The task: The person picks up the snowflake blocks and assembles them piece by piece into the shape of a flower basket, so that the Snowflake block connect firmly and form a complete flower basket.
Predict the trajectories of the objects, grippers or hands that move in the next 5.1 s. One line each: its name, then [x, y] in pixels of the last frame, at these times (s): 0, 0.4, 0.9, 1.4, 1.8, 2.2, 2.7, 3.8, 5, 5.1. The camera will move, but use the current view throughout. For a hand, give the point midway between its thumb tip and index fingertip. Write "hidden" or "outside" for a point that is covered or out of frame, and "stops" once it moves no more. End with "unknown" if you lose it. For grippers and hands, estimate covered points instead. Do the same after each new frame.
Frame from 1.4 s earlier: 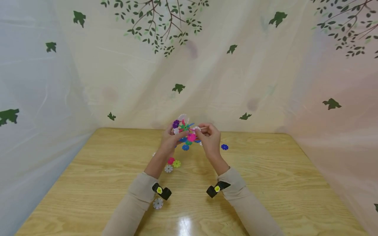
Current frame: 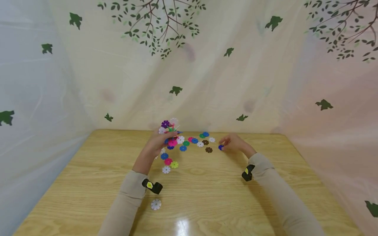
multicolored snowflake block assembly: [171, 133] [172, 134] [175, 135] [178, 136] [179, 138] [180, 137] [178, 134] [178, 137] stops
dark blue snowflake block: [221, 147] [221, 150] [203, 138] [193, 135] [191, 138] [192, 138] [190, 137] [187, 143] stops
brown snowflake block: [209, 150] [209, 150] [209, 150] [209, 150] hidden hidden hidden [208, 150] [193, 135] [192, 134]
left hand: [176, 130] [177, 131] [180, 134] [184, 134] [185, 134] [185, 134] [181, 129] [182, 134] stops
right hand: [221, 146] [221, 149] [204, 137] [193, 133] [193, 135] [192, 135] [191, 135] [208, 148] [195, 134] [194, 133]

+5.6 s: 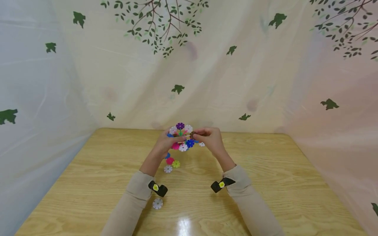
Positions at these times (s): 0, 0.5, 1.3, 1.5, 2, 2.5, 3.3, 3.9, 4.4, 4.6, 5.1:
multicolored snowflake block assembly: [181, 137] [182, 137] [182, 137] [182, 138] [181, 134] [186, 132] [185, 130] [178, 130] [170, 127] stops
dark blue snowflake block: [190, 143] [191, 144] [191, 144] [190, 143] [191, 138] [192, 138] [192, 137] [187, 136] [179, 132] stops
brown snowflake block: [193, 135] [193, 136] [193, 137] [192, 136] hidden hidden [187, 141] [180, 140] [173, 137] stops
left hand: [185, 133] [186, 132] [185, 131] [184, 130] [183, 131] [181, 125] [186, 126] [180, 125] [171, 122] stops
right hand: [194, 134] [195, 133] [194, 134] [194, 134] [184, 138] [186, 136] [192, 130] [188, 144] [169, 196] [163, 202] [161, 207]

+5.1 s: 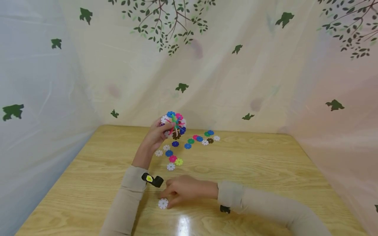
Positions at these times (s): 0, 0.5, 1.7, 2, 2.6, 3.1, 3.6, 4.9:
multicolored snowflake block assembly: [174, 125] [174, 125] [180, 130] [183, 132] [183, 133] [185, 128] [178, 127] [177, 128]
dark blue snowflake block: [182, 130] [182, 131] [188, 136] [191, 139] [190, 141] [186, 138] [181, 136] [178, 137]
brown snowflake block: [177, 136] [176, 136] [181, 141] [183, 144] [183, 144] [184, 140] [174, 137] [169, 137]
white snowflake block: [163, 203] [170, 200] [195, 127] [197, 123] [194, 126] [198, 123] [190, 124] [188, 126]
left hand: [174, 120] [174, 120] [181, 125] [186, 128] [187, 129] [189, 126] [180, 120] [177, 120]
right hand: [164, 204] [170, 201] [195, 125] [198, 121] [195, 125] [199, 121] [195, 122] [184, 163]

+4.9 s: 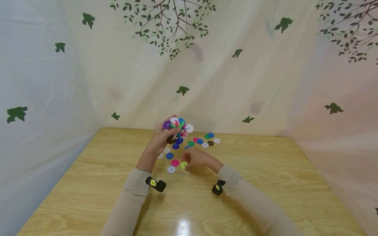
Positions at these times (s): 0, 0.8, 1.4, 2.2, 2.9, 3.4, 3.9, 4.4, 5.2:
multicolored snowflake block assembly: [178, 130] [183, 137] [184, 138] [185, 137] [185, 134] [182, 130] [181, 131] [181, 133] [182, 134]
dark blue snowflake block: [179, 140] [183, 148] [184, 149] [184, 148] [183, 144] [176, 141] [174, 141] [174, 143] [176, 144]
brown snowflake block: [170, 140] [175, 146] [176, 147] [177, 146] [177, 142] [169, 132] [168, 131] [168, 133] [170, 133]
white snowflake block: [189, 128] [195, 137] [196, 138] [197, 138] [197, 135] [192, 136] [190, 138] [190, 140] [192, 141]
yellow snowflake block: [184, 165] [199, 128] [195, 129] [193, 129] [195, 126] [193, 128] [192, 130] [193, 132] [194, 134]
left hand: [178, 122] [186, 129] [187, 130] [188, 130] [186, 126] [185, 128] [183, 129] [183, 130] [185, 133]
right hand: [185, 165] [201, 128] [198, 127] [195, 128] [197, 126] [196, 127] [212, 134] [216, 139] [215, 144]

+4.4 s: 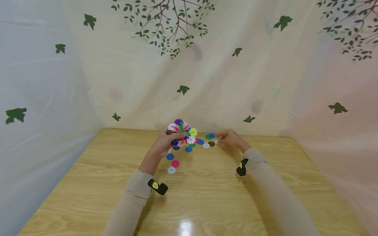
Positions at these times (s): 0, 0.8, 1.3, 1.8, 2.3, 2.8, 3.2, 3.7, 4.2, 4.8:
multicolored snowflake block assembly: [181, 133] [183, 134] [186, 137] [188, 138] [188, 137] [188, 137] [187, 131] [185, 132] stops
dark blue snowflake block: [175, 143] [176, 144] [179, 146] [179, 147] [179, 146] [180, 146] [177, 135] [173, 134] stops
brown snowflake block: [169, 132] [171, 133] [175, 135] [176, 136] [176, 135] [176, 135] [176, 128] [173, 128] stops
white snowflake block: [191, 140] [192, 141] [195, 145] [196, 146] [196, 146] [197, 146] [194, 141] [190, 142] stops
yellow snowflake block: [193, 132] [195, 133] [198, 137] [199, 139] [199, 139] [199, 139] [198, 135] [196, 136] stops
pale white snowflake block: [217, 141] [218, 144] [205, 130] [199, 129] [197, 129] [195, 129] [198, 126] [195, 128] stops
left hand: [184, 130] [186, 133] [189, 137] [190, 138] [190, 137] [191, 135] [188, 126] [185, 126] stops
right hand: [217, 139] [217, 144] [205, 128] [200, 127] [198, 128] [198, 129] [201, 126] [199, 127] [210, 129] [211, 145]

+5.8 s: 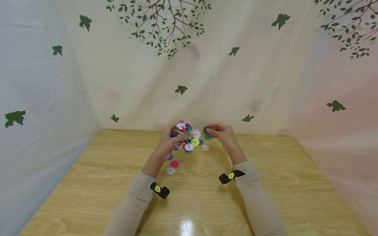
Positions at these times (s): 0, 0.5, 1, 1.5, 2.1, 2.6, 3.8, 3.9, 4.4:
brown snowflake block: [174, 130] [177, 132] [178, 132] [178, 132] [180, 121] stops
brown snowflake block: [206, 130] [199, 128] [196, 129] [196, 129] [199, 126] [197, 127] stops
right hand: [208, 128] [201, 127] [198, 128] [198, 129] [200, 127] [199, 127] [207, 145] [207, 146] [207, 149]

